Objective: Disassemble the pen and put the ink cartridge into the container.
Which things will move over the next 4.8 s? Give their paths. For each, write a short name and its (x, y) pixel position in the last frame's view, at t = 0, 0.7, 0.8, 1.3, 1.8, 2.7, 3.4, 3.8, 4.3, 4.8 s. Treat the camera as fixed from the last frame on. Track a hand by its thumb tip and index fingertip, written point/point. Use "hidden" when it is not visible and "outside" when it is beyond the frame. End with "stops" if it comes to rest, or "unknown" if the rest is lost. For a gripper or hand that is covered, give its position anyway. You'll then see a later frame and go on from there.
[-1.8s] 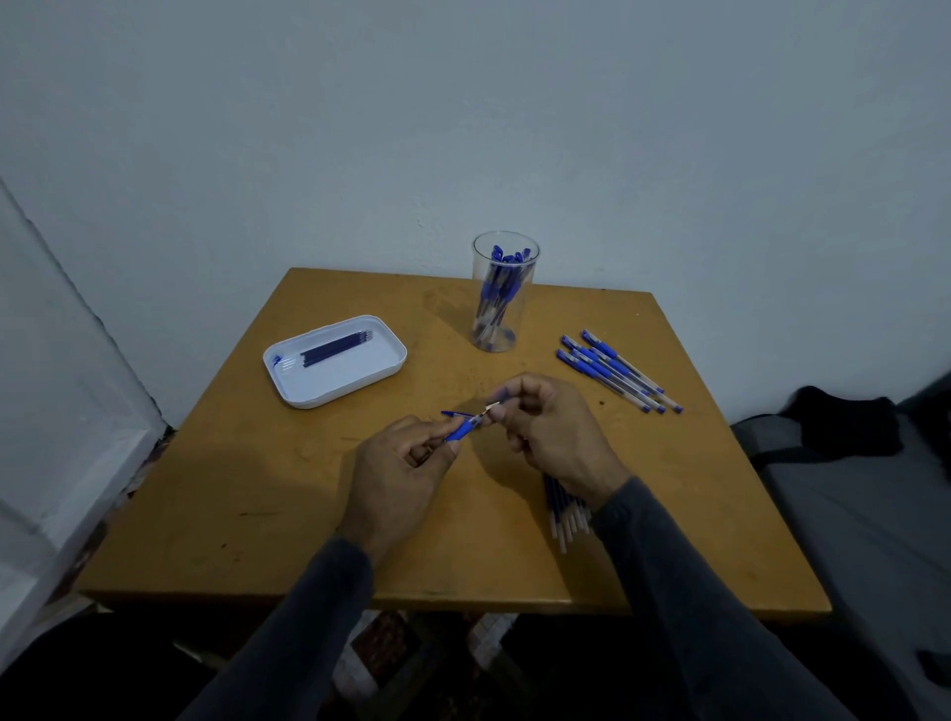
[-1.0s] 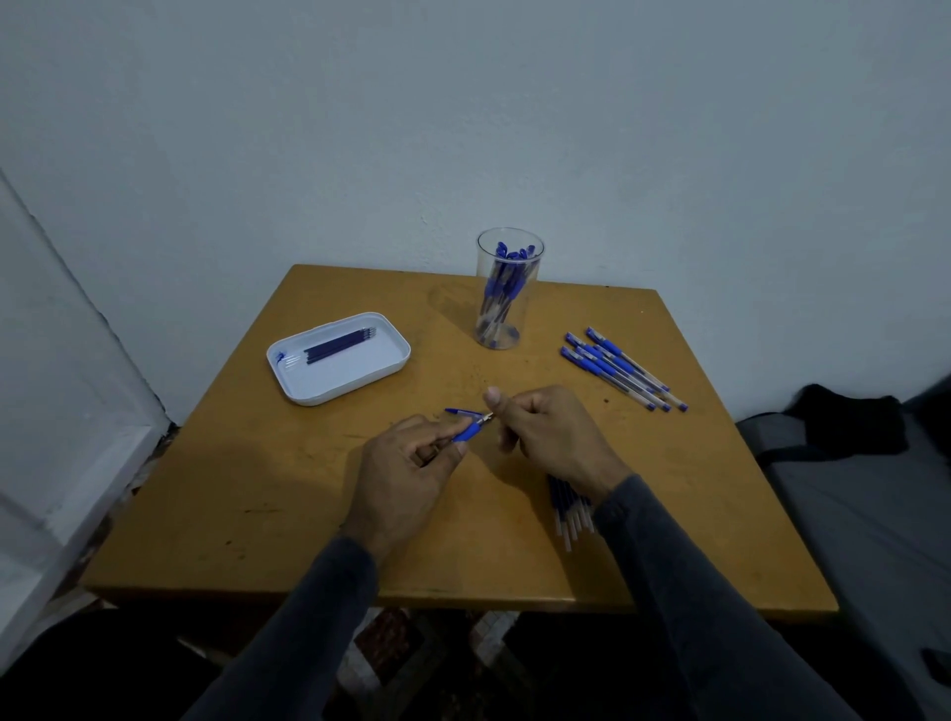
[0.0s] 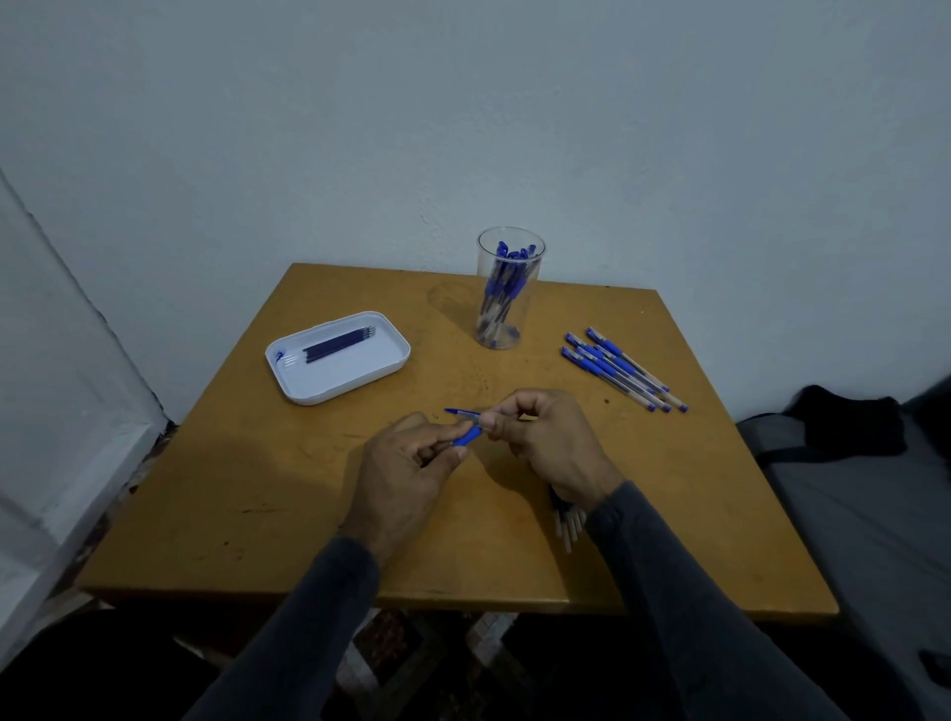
blue-grip ballpoint pen: (450, 444) (427, 424) (435, 425) (448, 431) (448, 437) (567, 200) (510, 286) hidden hidden hidden
blue pen cap: (467, 412) (482, 398) (500, 383) (489, 394) (484, 408) (602, 179) hidden hidden hidden hidden
metal pen tip: (484, 424) (457, 383) (469, 386) hidden hidden hidden hidden hidden hidden hidden
blue-grip ballpoint pen: (608, 379) (608, 379) (608, 379) (608, 379) (608, 379) (608, 379) (608, 379) (608, 379) (593, 365) (583, 362)
blue pen cap: (574, 357) (574, 357) (574, 357) (574, 357) (574, 357) (574, 357) (574, 357) (574, 357) (569, 360) (549, 348)
left hand: (461, 446)/(469, 415) (434, 426)/(428, 388) (442, 430)/(438, 395) (451, 439)/(451, 407) (449, 444)/(454, 420) (506, 387)/(498, 346) (520, 381)/(510, 356) (520, 382)/(512, 358) (519, 382)/(510, 356) (506, 388)/(501, 373)
right hand: (480, 414)/(483, 421) (475, 399)/(481, 395) (492, 386)/(495, 381) (487, 395)/(482, 378) (485, 410)/(475, 395) (593, 191)/(606, 161) (560, 226)/(554, 220) (585, 367)/(586, 358) (596, 367)/(600, 352) (573, 364)/(574, 351)

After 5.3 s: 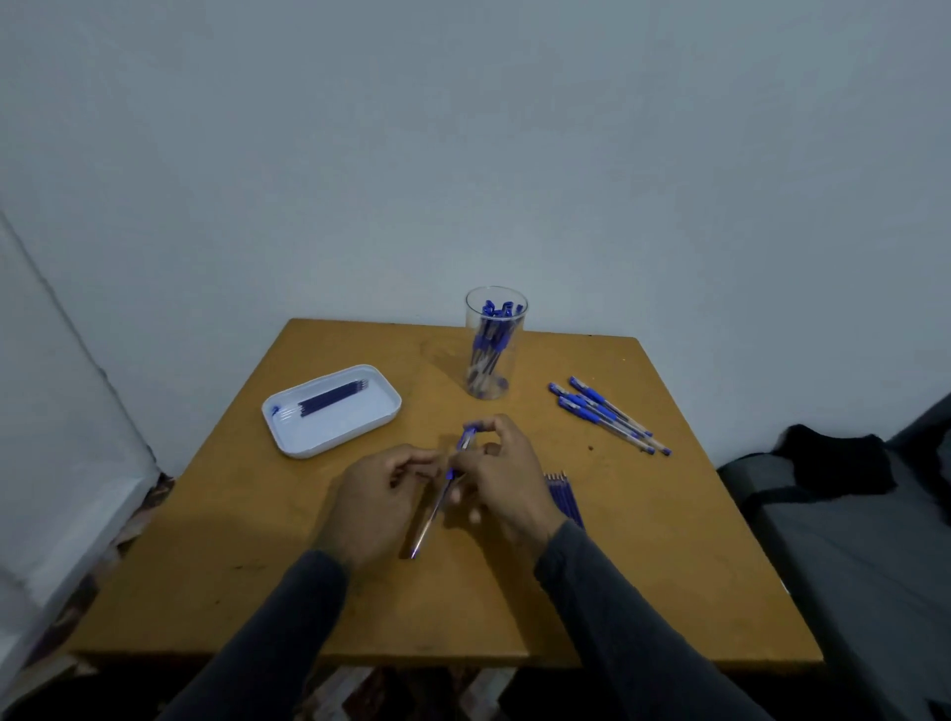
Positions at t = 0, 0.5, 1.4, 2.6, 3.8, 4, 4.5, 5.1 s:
blue-grip ballpoint pen: (441, 492) (420, 499) (417, 507) stops
blue pen cap: (465, 440) (458, 466) (461, 479) (447, 472) stops
left hand: (418, 468)/(443, 455) (442, 493)/(448, 487) (439, 502)/(448, 502) (428, 508)/(437, 485) (433, 517)/(441, 494) stops
right hand: (452, 451)/(465, 427) (448, 466)/(446, 469) (456, 473)/(449, 477) (459, 470)/(461, 472) (461, 483)/(456, 473) (463, 488)/(453, 483) (460, 483)/(453, 468) (456, 475)/(452, 489)

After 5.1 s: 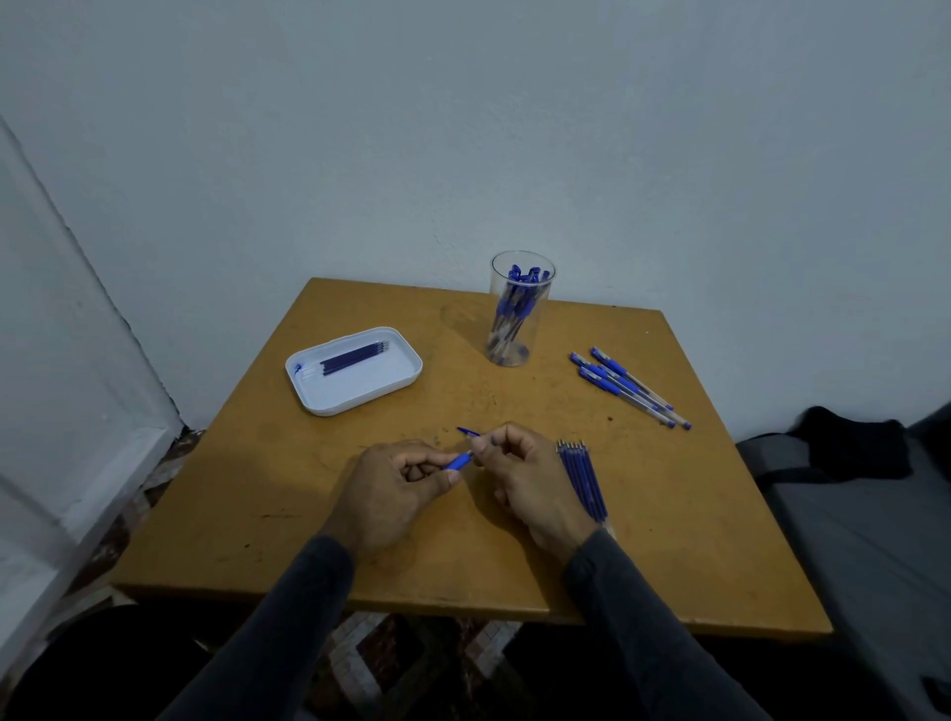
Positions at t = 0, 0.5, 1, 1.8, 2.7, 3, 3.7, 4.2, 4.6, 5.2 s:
blue-grip ballpoint pen: (440, 471) (439, 465) (436, 451) (432, 453) (443, 444) (433, 428) (254, 397) (257, 402) (259, 401) (431, 436)
metal pen tip: (478, 450) (495, 446) (486, 457) (490, 477) stops
blue ink cartridge: hidden (474, 443) (479, 427) (592, 447) (589, 481) hidden hidden hidden hidden hidden
blue ink cartridge: hidden hidden hidden hidden hidden hidden hidden (331, 362) (336, 344) (503, 406)
left hand: (454, 474)/(462, 456) (453, 467)/(460, 450) (451, 455)/(458, 433) (446, 456)/(453, 432) (457, 443)/(459, 422) (447, 427)/(448, 407) (262, 387)/(260, 375) (266, 398)/(263, 380) (269, 396)/(267, 377) (445, 436)/(450, 416)
right hand: (478, 438)/(473, 451) (499, 445)/(493, 439) (492, 449)/(483, 442) (591, 375)/(593, 377) (594, 439)/(594, 435) (585, 426)/(591, 424) (345, 355)/(335, 353) (337, 361)/(336, 363) (344, 339)/(336, 337) (496, 412)/(490, 409)

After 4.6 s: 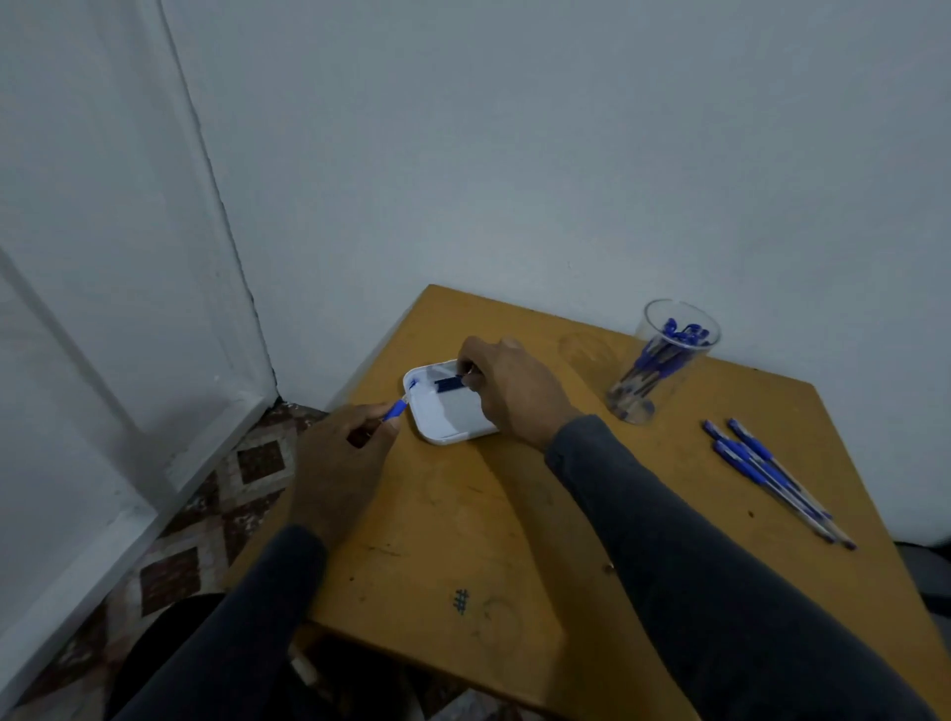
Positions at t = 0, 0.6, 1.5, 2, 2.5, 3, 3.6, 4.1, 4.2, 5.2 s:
blue-grip ballpoint pen: (382, 422) (550, 498) (565, 514) (564, 514) (562, 514) (558, 504) (566, 520) (568, 527) stops
metal pen tip: (609, 568) (609, 568) (609, 568) (609, 568) (609, 568) (588, 541) (632, 509) (628, 525) stops
blue ink cartridge: (464, 373) (645, 487) (688, 480) (654, 485) (614, 495) (605, 483) hidden hidden hidden hidden
left hand: (392, 418)/(393, 398) (571, 504)/(580, 482) (584, 522)/(592, 496) (586, 523)/(593, 499) (581, 521)/(588, 494) (572, 514)/(578, 486) (587, 532)/(599, 506) (590, 540)/(603, 511) stops
right hand: (472, 370)/(465, 365) (635, 491)/(629, 487) (668, 480)/(652, 487) (630, 490)/(618, 500) (634, 525)/(617, 523) (576, 549)/(575, 518) (645, 505)/(637, 499) (630, 517)/(621, 517) (627, 511)/(625, 530) (618, 513)/(621, 523)

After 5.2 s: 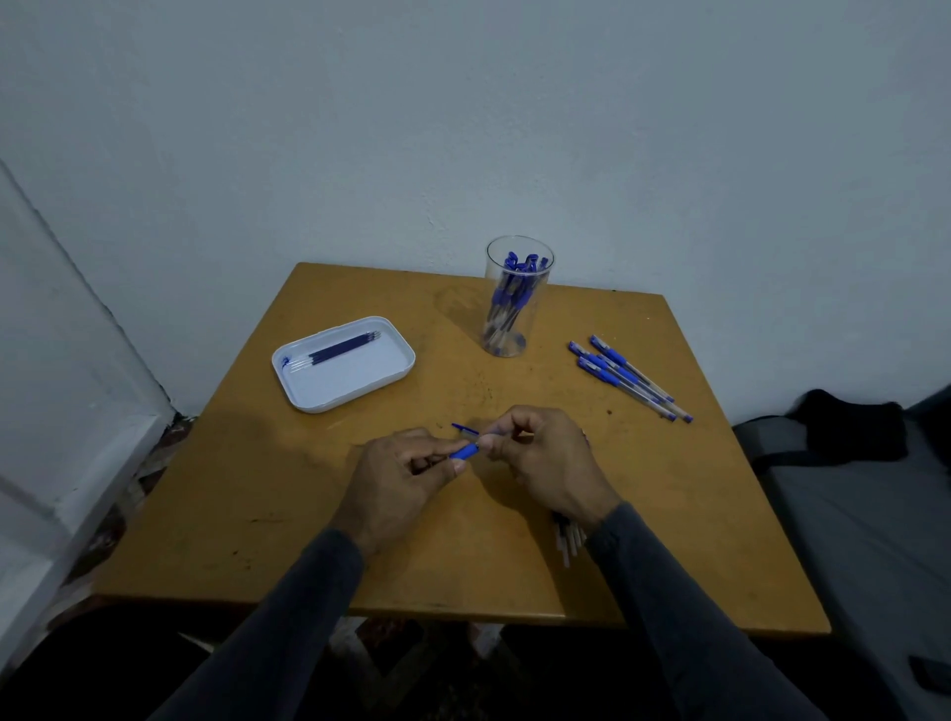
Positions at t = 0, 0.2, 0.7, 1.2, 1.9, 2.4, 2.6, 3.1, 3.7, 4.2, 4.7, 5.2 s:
blue-grip ballpoint pen: (444, 459) (443, 456) (428, 437) (440, 443) (442, 443) (443, 441) (487, 386) (567, 192) (510, 298) hidden hidden hidden
blue pen cap: (467, 430) (467, 430) (479, 423) (503, 393) (484, 411) (483, 407) (530, 342) (616, 141) hidden hidden hidden hidden
metal pen tip: (483, 442) (480, 438) (461, 399) (481, 414) hidden hidden hidden hidden hidden hidden hidden hidden
blue-grip ballpoint pen: (624, 389) (624, 389) (624, 389) (624, 389) (624, 389) (624, 389) (624, 389) (624, 389) (624, 389) (624, 389) (624, 371) (592, 369)
blue pen cap: (588, 367) (588, 367) (588, 367) (588, 367) (588, 367) (588, 367) (588, 367) (588, 367) (588, 367) (588, 367) (595, 367) (547, 346)
left hand: (460, 462)/(469, 435) (458, 456)/(466, 431) (435, 438)/(439, 405) (448, 449)/(451, 420) (445, 448)/(450, 421) (447, 447)/(454, 421) (460, 426)/(455, 383) (509, 393)/(506, 363) (510, 393)/(505, 368) (509, 395)/(503, 372) (509, 395)/(504, 371) (494, 408)/(496, 386)
right hand: (480, 433)/(481, 440) (479, 425)/(478, 429) (478, 427)/(481, 421) (504, 392)/(508, 383) (486, 411)/(489, 401) (466, 417)/(485, 399) (509, 358)/(527, 340) (588, 180)/(612, 150) (527, 243)/(524, 243) (622, 361)/(612, 359) (615, 376)/(613, 373) (564, 368)/(569, 348)

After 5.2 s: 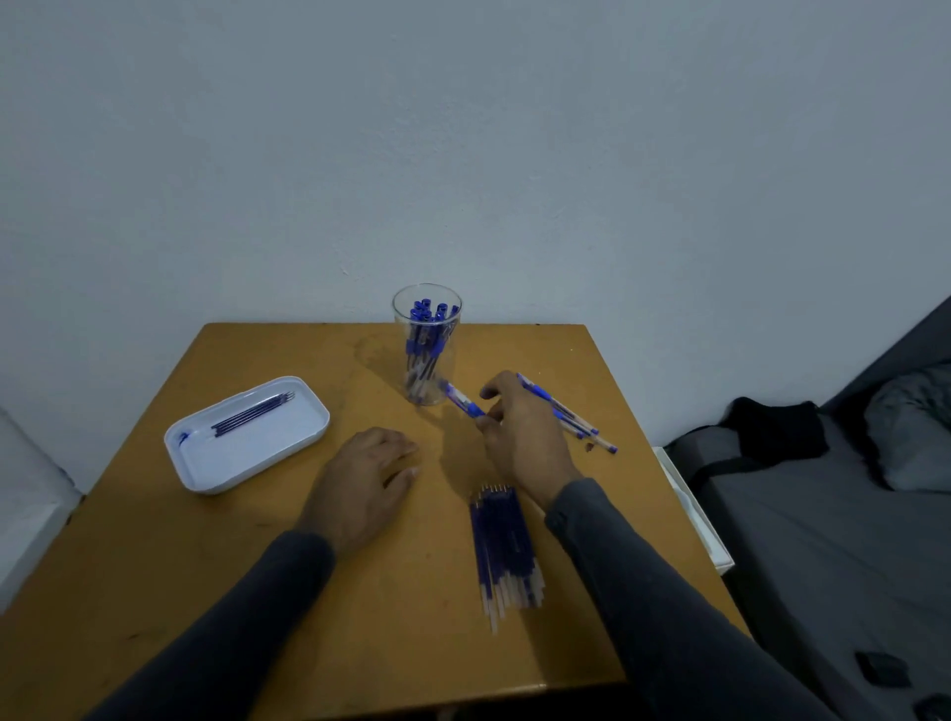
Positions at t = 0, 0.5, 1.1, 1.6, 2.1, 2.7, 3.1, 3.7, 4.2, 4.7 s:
blue-grip ballpoint pen: (490, 424) (332, 509) (314, 532) (313, 536) (302, 536) (315, 537) stops
blue pen cap: (456, 397) (372, 459) (370, 488) (371, 497) (375, 487) (348, 508) stops
metal pen tip: hidden hidden hidden hidden (370, 484) (387, 489) (389, 503) stops
left hand: (414, 464)/(417, 439) (352, 475)/(372, 474) (359, 508)/(364, 501) (351, 512)/(360, 509) (345, 516)/(356, 492) (359, 525)/(362, 491) (361, 529)/(365, 503) stops
right hand: (482, 414)/(485, 393) (360, 466)/(378, 445) (374, 484)/(372, 484) (384, 482)/(377, 487) (405, 476)/(401, 468) (404, 457)/(399, 486) (385, 484)/(386, 501) (381, 502)/(378, 489) (388, 487)/(390, 494) (387, 495)/(383, 476)

